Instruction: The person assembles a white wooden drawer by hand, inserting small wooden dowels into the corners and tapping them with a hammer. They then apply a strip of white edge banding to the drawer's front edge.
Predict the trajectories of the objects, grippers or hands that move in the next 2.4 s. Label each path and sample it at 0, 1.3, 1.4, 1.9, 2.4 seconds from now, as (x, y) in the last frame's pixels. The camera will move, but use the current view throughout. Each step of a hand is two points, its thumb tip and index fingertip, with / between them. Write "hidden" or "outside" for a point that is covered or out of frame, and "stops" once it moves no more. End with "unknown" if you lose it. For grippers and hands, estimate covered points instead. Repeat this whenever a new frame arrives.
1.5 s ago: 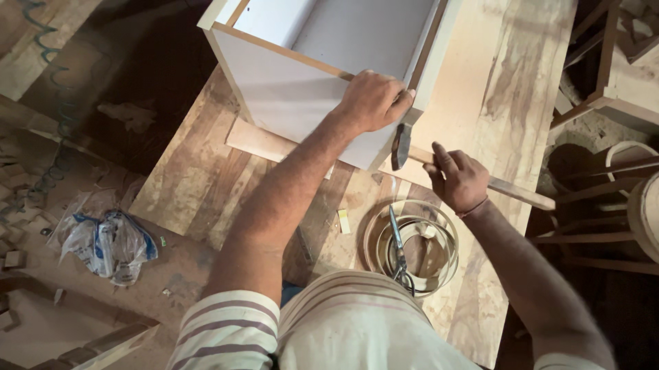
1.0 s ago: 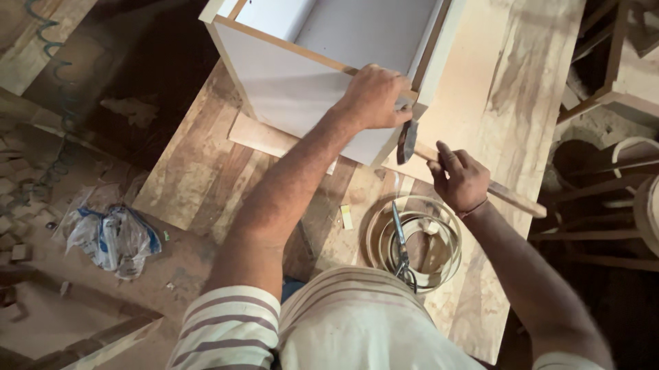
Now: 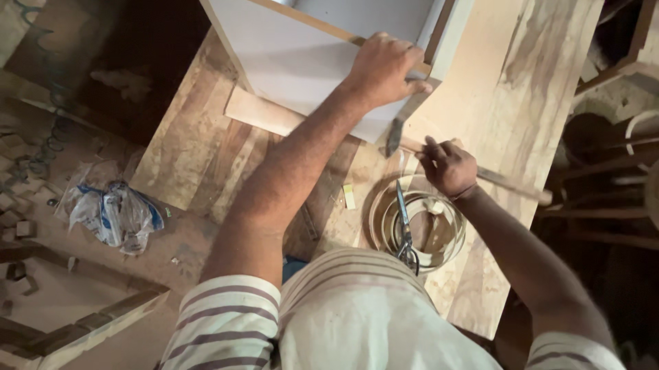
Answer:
wooden-handled hammer: (463, 168) (449, 168) (448, 171) (440, 178) (439, 181)
small flat dark metal blade: (396, 64) (380, 49) hidden hidden hidden
right hand: (420, 149)/(427, 136) (400, 161)/(409, 158) (399, 163)/(406, 157) (392, 169)/(401, 165) (391, 174)/(399, 172)

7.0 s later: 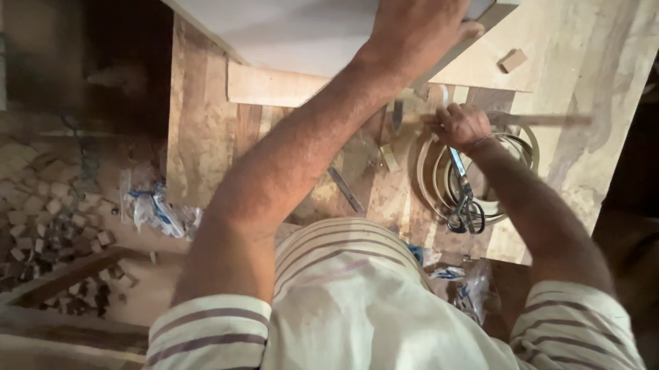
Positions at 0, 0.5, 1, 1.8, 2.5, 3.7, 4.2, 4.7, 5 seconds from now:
wooden-handled hammer: (484, 119) (484, 125) (440, 177) (422, 170) (423, 171) (392, 160) stops
right hand: (427, 123)/(441, 117) (434, 122)/(447, 117) (435, 141)/(440, 134) (425, 143)/(434, 125) (422, 143)/(429, 126) (414, 96)/(418, 89) (408, 95)/(409, 88) (407, 97)/(411, 94) (408, 95)/(410, 89)

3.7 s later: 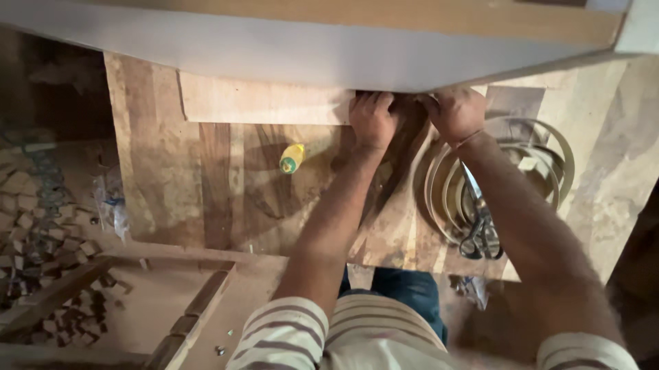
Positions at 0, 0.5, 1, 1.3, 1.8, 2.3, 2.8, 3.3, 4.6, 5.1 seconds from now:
left hand: (391, 105)/(391, 100) (393, 107)/(387, 100) (394, 103)/(388, 94) (395, 102)/(390, 93) (394, 103)/(388, 99) (201, 137)/(199, 121) (154, 94)/(152, 63) (156, 92)/(172, 74) (185, 82)/(199, 82) (179, 78)/(203, 78)
right hand: (422, 98)/(428, 89) (415, 98)/(416, 89) (415, 97)/(419, 93) (416, 95)/(418, 87) (411, 96)/(410, 90) (409, 95)/(409, 87) (413, 92)/(408, 87) (417, 91)/(411, 86) (408, 101)/(420, 88) (407, 103)/(423, 84)

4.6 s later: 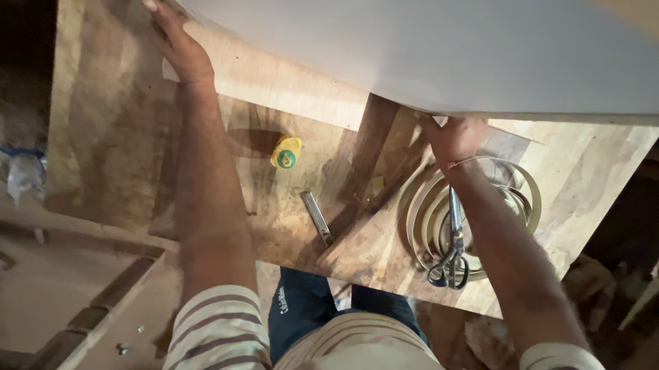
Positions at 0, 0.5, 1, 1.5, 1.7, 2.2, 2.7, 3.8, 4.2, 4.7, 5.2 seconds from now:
left hand: (160, 16)/(173, 21) (153, 8)/(182, 17) (159, 13)/(185, 21) outside outside outside (120, 109)/(148, 97) (619, 79)/outside (552, 62)/outside (562, 60)/outside (571, 55)/outside
right hand: (417, 114)/(433, 105) (414, 116)/(437, 102) (408, 115)/(425, 104) (420, 127)/(436, 118) (422, 112)/(436, 104) (456, 95)/(481, 87) (555, 99)/(593, 101) (562, 107)/(589, 99) (552, 97)/(589, 79) (573, 93)/(607, 77) (639, 106)/outside

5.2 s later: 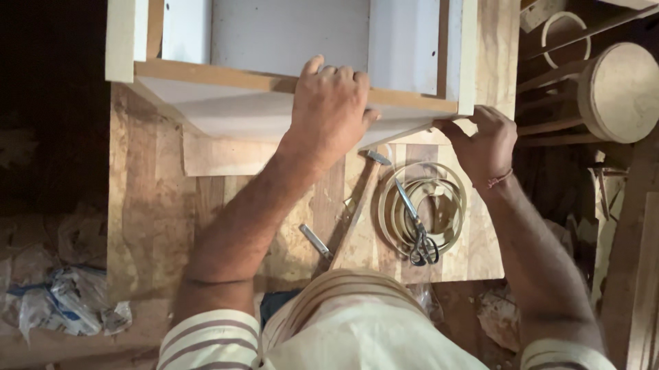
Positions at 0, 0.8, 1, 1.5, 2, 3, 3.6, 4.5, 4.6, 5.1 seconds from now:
small flat dark metal blade: hidden (434, 114) (451, 101) (444, 104) (397, 167) (323, 264) (287, 307) (255, 321) (256, 325) (251, 320)
left hand: (378, 116)/(355, 83) (372, 119)/(347, 90) (369, 114)/(345, 84) (367, 116)/(342, 79) (340, 149)/(320, 117) (342, 267)/(334, 251) (307, 309)/(295, 306) (269, 327)/(260, 316) (269, 329)/(260, 320) (264, 334)/(266, 322)
right hand: (433, 124)/(444, 113) (409, 125)/(427, 115) (429, 113)/(451, 104) (423, 115)/(443, 107) (421, 196)/(419, 195) (355, 233)/(361, 236) (311, 288)/(304, 293) (279, 302)/(270, 302) (274, 306)/(270, 310) (270, 303)/(270, 305)

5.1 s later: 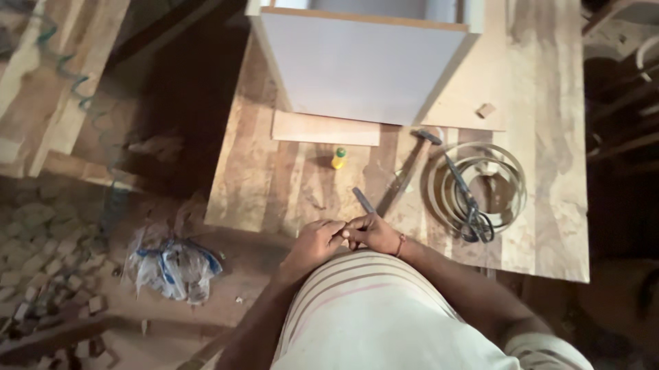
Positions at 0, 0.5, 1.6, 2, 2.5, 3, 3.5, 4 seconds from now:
small flat dark metal blade: (332, 229) (328, 224) (282, 202) (325, 169) (391, 117) (476, 49) (471, 60) (473, 61)
left hand: (343, 235)/(345, 226) (334, 221)/(339, 210) (286, 194)/(283, 201) (285, 210)/(283, 189) (299, 135)/(299, 114) (477, 66)/(492, 24) (479, 67)/(484, 28) (488, 70)/(485, 34)
right hand: (346, 233)/(344, 238) (337, 225)/(334, 223) (314, 209)/(320, 208) (333, 230)/(337, 231) (475, 127)/(458, 117) (499, 85)/(493, 80) (481, 95)/(476, 89) (520, 84)/(507, 76)

